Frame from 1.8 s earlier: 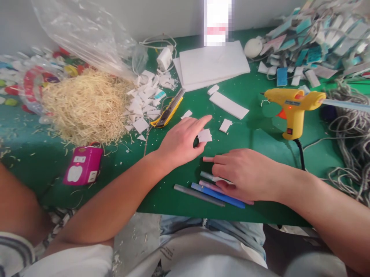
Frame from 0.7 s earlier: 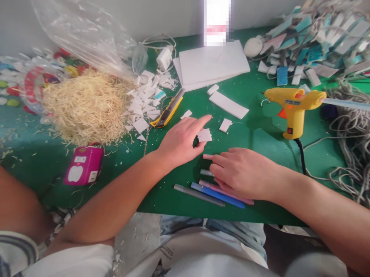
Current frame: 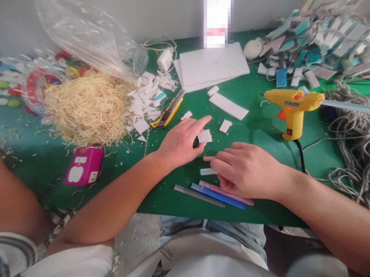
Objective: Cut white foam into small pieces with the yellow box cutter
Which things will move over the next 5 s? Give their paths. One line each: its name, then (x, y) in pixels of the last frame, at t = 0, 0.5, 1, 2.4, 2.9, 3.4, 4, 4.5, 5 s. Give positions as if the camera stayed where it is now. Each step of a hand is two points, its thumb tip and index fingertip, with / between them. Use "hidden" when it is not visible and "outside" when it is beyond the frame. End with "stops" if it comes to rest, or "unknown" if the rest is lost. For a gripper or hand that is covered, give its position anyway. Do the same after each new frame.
white marker with teal end: (210, 172) (214, 154) (218, 143) (219, 142) (227, 147) (233, 141) (236, 132) (254, 123) (240, 133)
translucent teal marker cap: (205, 172) (208, 154) (215, 143) (216, 142) (219, 147) (219, 151) stops
right hand: (216, 168)/(219, 173) (216, 157)/(210, 151) (225, 146)/(214, 140) (224, 145)/(213, 138) (220, 152)/(212, 138) (238, 146)/(215, 126) (239, 129)/(222, 117) (240, 116)/(225, 126) (223, 132)/(218, 132)

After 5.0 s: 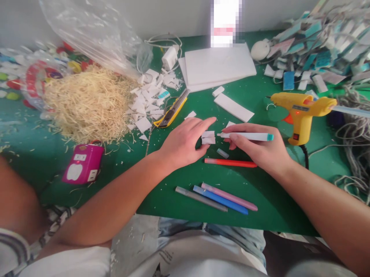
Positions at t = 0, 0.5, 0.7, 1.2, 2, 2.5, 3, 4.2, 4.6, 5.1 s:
white marker with teal end: (246, 136) (242, 132) (240, 132) (239, 132) (241, 134) (243, 134) (243, 135) (241, 135) (238, 132) (237, 133)

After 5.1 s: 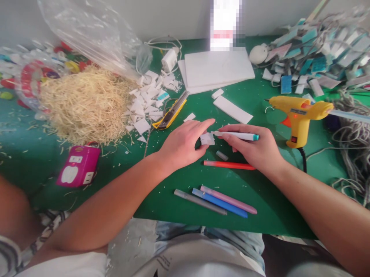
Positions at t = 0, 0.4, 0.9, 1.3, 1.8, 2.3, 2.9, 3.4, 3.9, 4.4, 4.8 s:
white marker with teal end: (236, 135) (237, 136) (237, 135) (238, 136) (239, 139) (241, 139) (236, 129) (254, 125) (250, 137) (242, 139) (238, 139)
left hand: (204, 141)/(214, 123) (204, 141)/(214, 123) (204, 141)/(214, 123) (203, 142)/(214, 123) (204, 141)/(214, 123) (202, 138)/(209, 119) (199, 140)/(214, 123) (202, 145)/(225, 123) (202, 143)/(218, 121) stops
right hand: (222, 136)/(219, 136) (223, 136)/(220, 135) (221, 135)/(218, 133) (224, 138)/(220, 138) (223, 138)/(220, 140) (226, 137)/(216, 128) (225, 140)/(215, 125) (239, 127)/(232, 117) (240, 129)/(230, 131) (229, 134)/(225, 137) (226, 134)/(221, 139)

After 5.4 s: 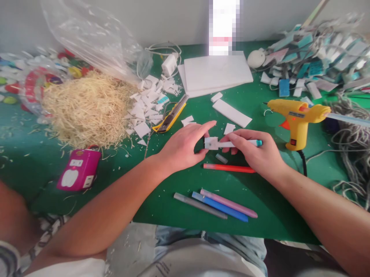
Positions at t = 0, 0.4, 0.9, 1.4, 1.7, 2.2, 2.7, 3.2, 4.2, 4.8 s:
white marker with teal end: (237, 144) (236, 141) (237, 140) (237, 144) (237, 144) (238, 141) (237, 139) (239, 141) (255, 136) (258, 135)
left hand: (202, 146)/(217, 125) (202, 146)/(217, 126) (202, 146)/(217, 125) (200, 145)/(216, 123) (200, 144)/(216, 124) (201, 145)/(217, 124) (200, 145)/(216, 124) (201, 145)/(216, 125) (206, 145)/(215, 131) (211, 148)/(218, 130)
right hand: (226, 135)/(222, 145) (227, 133)/(222, 143) (227, 134)/(222, 143) (225, 134)/(222, 145) (224, 133)/(222, 144) (227, 130)/(223, 140) (228, 130)/(223, 140) (227, 131)/(225, 141) (246, 119)/(237, 134) (250, 116)/(242, 131)

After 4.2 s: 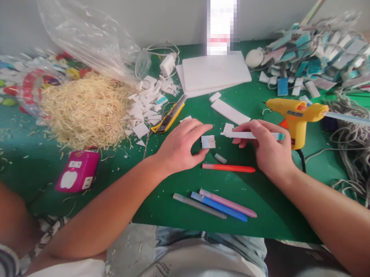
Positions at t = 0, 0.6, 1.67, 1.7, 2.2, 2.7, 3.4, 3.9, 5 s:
white marker with teal end: (253, 135) (256, 134) (255, 139) (255, 139) (259, 138) (244, 144) (236, 183) stops
translucent teal marker cap: (220, 158) (220, 158) (213, 137) (213, 137) (210, 134) (214, 141) (216, 172) (212, 180) (212, 180)
blue marker: (219, 206) (219, 206) (219, 206) (219, 206) (219, 206) (219, 206) (219, 206) (219, 206) (229, 199)
translucent blue marker cap: (197, 195) (197, 195) (197, 195) (197, 195) (197, 195) (197, 195) (197, 195) (197, 195) (207, 189)
pink marker: (228, 203) (228, 203) (228, 203) (228, 203) (228, 203) (228, 203) (228, 203) (228, 203) (234, 194)
left hand: (204, 145)/(213, 131) (209, 148)/(216, 130) (208, 136)/(210, 137) (208, 137)/(211, 138) (208, 138)/(208, 133) (216, 140)/(207, 139) (215, 172)/(215, 170) (182, 201)/(177, 197) (198, 185)/(194, 189)
right hand: (244, 119)/(236, 133) (248, 116)/(240, 131) (245, 125)/(238, 137) (245, 125)/(237, 137) (250, 125)/(240, 136) (234, 143)/(227, 138) (315, 115)/(248, 123) (281, 120)/(240, 127) (268, 126)/(237, 131)

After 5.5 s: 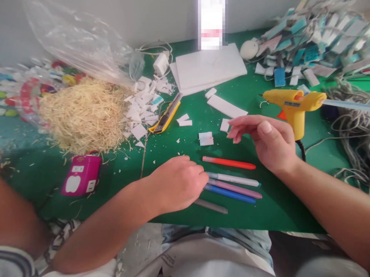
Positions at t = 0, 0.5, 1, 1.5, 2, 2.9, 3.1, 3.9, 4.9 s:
blue marker: (229, 193) (239, 171) (224, 151) (229, 147) (234, 142) (263, 128) (247, 133) (231, 135) (232, 138)
translucent blue marker cap: (207, 187) (208, 164) (207, 149) (210, 146) (199, 138) hidden hidden hidden hidden
left hand: (197, 181)/(193, 189) (200, 164)/(202, 167) (202, 150)/(202, 150) (215, 150)/(214, 146) (201, 139)/(200, 138) (200, 146)/(201, 130) (200, 145)/(201, 130) (202, 144)/(201, 138) (201, 144)/(201, 138)
right hand: (259, 120)/(231, 126) (238, 152)/(222, 147) (225, 155)/(213, 150) (222, 149)/(214, 146) (221, 144)/(227, 149) (250, 113)/(234, 127) (231, 124)/(224, 126) (219, 130)/(219, 133) (218, 132)/(220, 138)

